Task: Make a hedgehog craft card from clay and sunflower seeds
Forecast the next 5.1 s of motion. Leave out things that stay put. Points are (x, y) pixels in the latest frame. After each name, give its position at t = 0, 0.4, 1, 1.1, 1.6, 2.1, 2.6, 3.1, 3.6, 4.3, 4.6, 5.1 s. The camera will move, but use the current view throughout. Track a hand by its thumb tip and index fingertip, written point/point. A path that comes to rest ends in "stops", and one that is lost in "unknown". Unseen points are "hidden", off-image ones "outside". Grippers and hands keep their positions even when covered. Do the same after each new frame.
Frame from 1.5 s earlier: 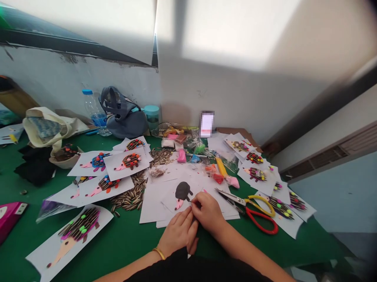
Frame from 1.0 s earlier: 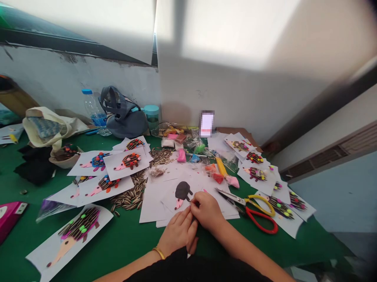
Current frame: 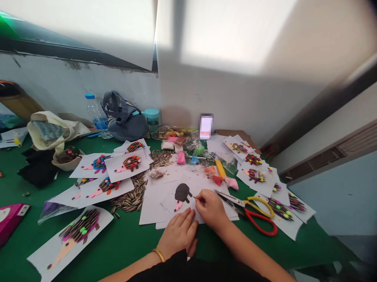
thin pink sculpting tool: (201, 200) (200, 197) (201, 197) (201, 197) (206, 194) (211, 194) (216, 195) (222, 196) stops
left hand: (194, 239)/(197, 223) (195, 239)/(197, 222) (195, 238)/(197, 223) (195, 239)/(197, 222) (195, 238)/(198, 222) (198, 237)/(196, 216) stops
right hand: (199, 200)/(199, 203) (198, 198)/(196, 201) (199, 198)/(197, 201) (198, 197)/(197, 201) (201, 194)/(200, 196) (211, 190)/(204, 185) (200, 202)/(195, 200) (200, 203)/(195, 200) (201, 203)/(196, 200) (201, 202)/(196, 200) (201, 202)/(196, 200) (197, 205)/(192, 193)

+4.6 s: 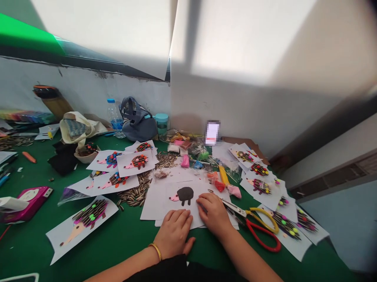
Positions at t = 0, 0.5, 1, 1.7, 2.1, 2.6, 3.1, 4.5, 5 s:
orange clay in plastic wrap: (213, 175) (213, 175) (213, 175) (213, 175) (213, 175) (213, 175) (214, 177) (214, 184) (194, 218)
blank white paper sheet: (195, 218) (195, 218) (195, 218) (192, 216) (188, 219) (191, 218) (186, 218) stops
left hand: (194, 238)/(194, 219) (194, 239)/(194, 218) (194, 240)/(194, 218) (186, 220)/(185, 224) (174, 192)/(169, 201) (169, 190)/(170, 190) (168, 190)/(171, 186) (171, 195)/(175, 192) (193, 218)/(192, 222)
right hand: (201, 205)/(196, 202) (197, 207)/(193, 195) (198, 206)/(195, 194) (204, 203)/(202, 204) (203, 202)/(203, 206) (202, 203)/(199, 203) (220, 188)/(218, 180) (217, 188)/(213, 178) (195, 223)/(192, 213)

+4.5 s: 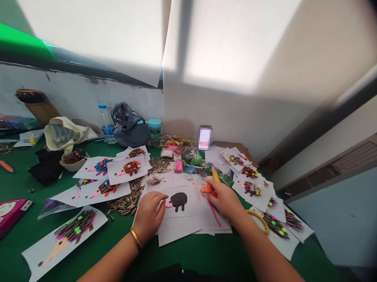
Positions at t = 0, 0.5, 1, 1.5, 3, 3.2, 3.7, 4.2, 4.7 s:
orange clay in plastic wrap: (207, 189) (188, 225) (184, 227) (209, 179) (207, 175) stops
handful of sunflower seeds: hidden hidden hidden hidden (148, 189) (149, 191) (157, 202) (170, 219) (151, 197)
single sunflower seed: hidden hidden hidden hidden hidden hidden hidden (182, 207) (190, 198)
left hand: (164, 202)/(168, 199) (186, 225)/(185, 229) (183, 226)/(184, 231) (147, 203)/(144, 192) (152, 179)/(150, 182) (154, 182)/(152, 183) (164, 188)/(165, 193) (179, 202)/(179, 213) (155, 184)/(155, 187)
right hand: (210, 193)/(206, 183) (189, 231)/(186, 220) (184, 232)/(179, 229) (215, 180)/(213, 172) (197, 213)/(191, 210) (197, 213)/(191, 210) (195, 210)/(189, 207) (185, 208)/(184, 209) (192, 200)/(190, 196)

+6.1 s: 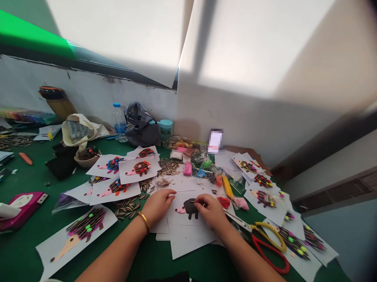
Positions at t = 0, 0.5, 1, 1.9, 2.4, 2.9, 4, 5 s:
single sunflower seed: (194, 202) (189, 205) (187, 206) (187, 205) hidden hidden hidden hidden
left hand: (174, 196)/(177, 194) (174, 201)/(178, 200) (174, 200)/(178, 199) (173, 185)/(179, 188) (188, 201)/(193, 206) (188, 200)/(185, 212) (190, 205)/(187, 212) (175, 188)/(176, 192)
right hand: (197, 203)/(195, 203) (194, 204)/(192, 207) (191, 204)/(189, 206) (207, 202)/(200, 194) (185, 211)/(182, 213) (190, 203)/(190, 209) (189, 209)/(185, 206) (189, 198)/(186, 199)

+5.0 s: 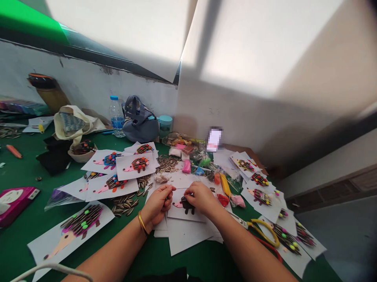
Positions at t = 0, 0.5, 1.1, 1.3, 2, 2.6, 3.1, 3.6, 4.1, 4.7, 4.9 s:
single sunflower seed: hidden hidden hidden hidden hidden hidden (180, 196) (188, 201) (185, 202) stops
left hand: (175, 186)/(175, 189) (175, 186)/(174, 189) (175, 186)/(175, 189) (176, 186)/(175, 190) (175, 185)/(176, 189) (182, 191)/(185, 187) (181, 192)/(178, 200) (178, 189)/(175, 193) (178, 188)/(173, 192) (178, 188)/(174, 192) (174, 185)/(175, 190)
right hand: (187, 196)/(184, 196) (187, 195)/(185, 197) (187, 195)/(184, 198) (187, 196)/(184, 198) (188, 195)/(185, 199) (179, 196)/(178, 195) (184, 198)/(180, 197) (192, 204)/(187, 203) (189, 203)/(185, 204) stops

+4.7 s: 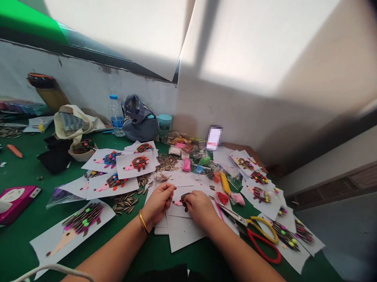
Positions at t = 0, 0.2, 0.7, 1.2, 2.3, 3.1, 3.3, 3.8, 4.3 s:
left hand: (177, 186)/(174, 190) (173, 183)/(175, 188) (177, 185)/(180, 193) (180, 190)/(183, 197) (178, 187)/(179, 190) (178, 187)/(179, 190) (178, 187)/(178, 190) (174, 184)/(178, 188) (173, 184)/(182, 201)
right hand: (187, 201)/(185, 203) (188, 202)/(185, 203) (178, 203)/(175, 201) (178, 203)/(176, 206) (191, 190)/(186, 189) (189, 194)/(183, 194) (189, 194)/(182, 195) (189, 194)/(182, 196) (179, 199)/(172, 196)

